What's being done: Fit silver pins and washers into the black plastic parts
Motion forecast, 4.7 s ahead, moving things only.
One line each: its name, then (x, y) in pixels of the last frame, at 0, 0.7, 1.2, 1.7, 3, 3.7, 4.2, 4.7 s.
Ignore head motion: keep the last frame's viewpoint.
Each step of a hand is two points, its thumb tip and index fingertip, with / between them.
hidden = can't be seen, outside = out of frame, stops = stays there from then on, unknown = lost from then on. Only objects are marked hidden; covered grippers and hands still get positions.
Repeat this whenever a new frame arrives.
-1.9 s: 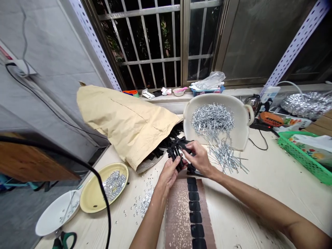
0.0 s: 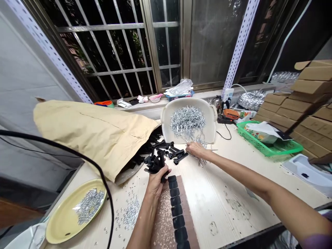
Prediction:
bunch of black plastic parts: (157, 163) (156, 164) (160, 162) (155, 164) (142, 176) (146, 170) (159, 167) (159, 170)
left hand: (168, 166)/(164, 160) (168, 167)/(166, 168) (172, 166)/(169, 163) (166, 168)/(164, 163) (152, 176)/(150, 170) (159, 173)/(156, 171) (171, 173)/(167, 167) (169, 175)/(166, 170)
right hand: (189, 149)/(189, 151) (172, 143)/(170, 144) (167, 152)/(163, 148) (190, 166)/(189, 168) (158, 163)/(161, 163) (148, 155)/(146, 148) (162, 162)/(156, 157) (200, 170)/(199, 175)

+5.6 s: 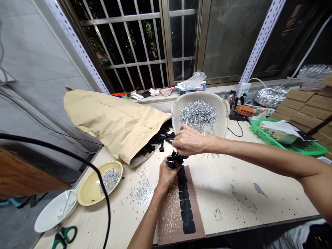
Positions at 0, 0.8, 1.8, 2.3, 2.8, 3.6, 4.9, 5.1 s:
bunch of black plastic parts: (175, 160) (162, 153) (168, 151) (165, 153) (168, 153) (176, 152) (162, 143) (162, 148)
left hand: (178, 166)/(176, 161) (173, 156)/(171, 157) (178, 156)/(176, 153) (173, 156)/(172, 158) (174, 158)/(173, 160) (178, 159)/(179, 159) (169, 149)/(166, 143) (163, 155)/(163, 145)
right hand: (178, 149)/(182, 150) (201, 153)/(200, 156) (193, 133)/(191, 132) (194, 143)/(196, 146) (198, 147)/(195, 142) (177, 141)/(177, 141) (172, 148)/(171, 138) (177, 156)/(177, 140)

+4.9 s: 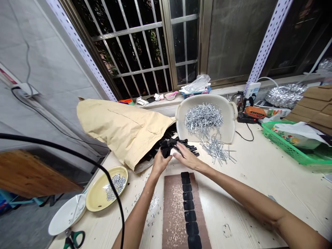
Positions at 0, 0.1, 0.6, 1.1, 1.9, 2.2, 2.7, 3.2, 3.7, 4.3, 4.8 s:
bunch of black plastic parts: (167, 149) (166, 154) (186, 162) stops
black plastic part with silver pin: hidden hidden hidden (205, 183) (201, 180) (196, 186) (194, 191) (196, 192) (199, 193) (203, 189) (206, 190)
left hand: (173, 156)/(170, 149) (167, 162)/(167, 151) (179, 166)/(185, 153) (195, 173)/(205, 163) (158, 196)/(160, 195) (159, 192)/(161, 193) (168, 187)/(169, 186) (170, 187)/(171, 187) (176, 186)/(175, 184) (179, 185)/(178, 183) (181, 187)/(181, 186)
right hand: (176, 155)/(174, 144) (182, 162)/(182, 146) (182, 152)/(178, 145) (186, 159)/(186, 158) (191, 181)/(189, 177) (184, 187)/(180, 184) (181, 190)/(173, 187) (181, 191)/(176, 187) (185, 189)/(183, 188) (188, 188)/(186, 187) (189, 189)/(190, 190)

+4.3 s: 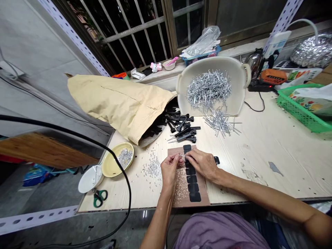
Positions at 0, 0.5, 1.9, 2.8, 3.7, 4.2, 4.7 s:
left hand: (180, 156)/(179, 154) (182, 157)/(181, 156) (182, 158)/(181, 158) (182, 160)/(181, 163) (180, 158)/(180, 160) stops

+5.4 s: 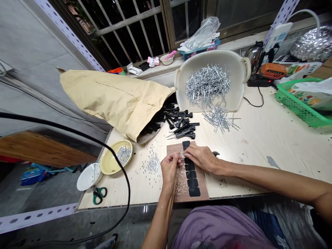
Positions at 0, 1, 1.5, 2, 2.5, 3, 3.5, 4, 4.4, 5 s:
black plastic part with silver pin: (203, 154) (208, 151) (207, 149) (206, 144) (210, 163) (228, 155) (249, 165) stops
black plastic part with silver pin: hidden hidden hidden hidden hidden hidden (185, 133) (183, 131) (188, 150) (188, 156)
left hand: (180, 153)/(180, 155) (179, 152)/(182, 152) (175, 154)/(176, 149) (174, 154)/(176, 149) (174, 154)/(176, 150) (175, 155)/(176, 151) (163, 158)/(164, 154) (160, 165)/(163, 164) (161, 166)/(163, 167) (165, 159)/(165, 158)
right hand: (186, 153)/(187, 157) (195, 150)/(193, 151) (195, 154)/(195, 158) (196, 153)/(195, 158) (198, 167)/(198, 170) (213, 159)/(212, 159) (175, 139)/(177, 138) (180, 136)/(178, 136) (179, 153)/(173, 152) (176, 159)/(169, 156)

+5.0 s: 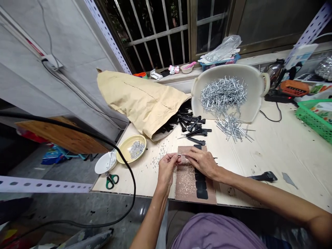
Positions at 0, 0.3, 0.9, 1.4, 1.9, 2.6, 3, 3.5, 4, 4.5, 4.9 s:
black plastic part with silver pin: (200, 156) (202, 157) (205, 159) (206, 158) (207, 158) (215, 155) (218, 157) (220, 158) (221, 159) (226, 166) (242, 167)
left hand: (179, 155)/(178, 155) (181, 155)/(179, 154) (184, 156)/(183, 156) (186, 156)/(185, 156) (187, 156)/(186, 157) (191, 154)/(188, 150) (187, 157)/(185, 151) stops
right hand: (188, 157)/(182, 154) (190, 157)/(184, 154) (192, 157)/(191, 158) (193, 157)/(194, 158) (193, 157)/(192, 157) (201, 152)/(201, 154) (205, 156)/(205, 159) unknown

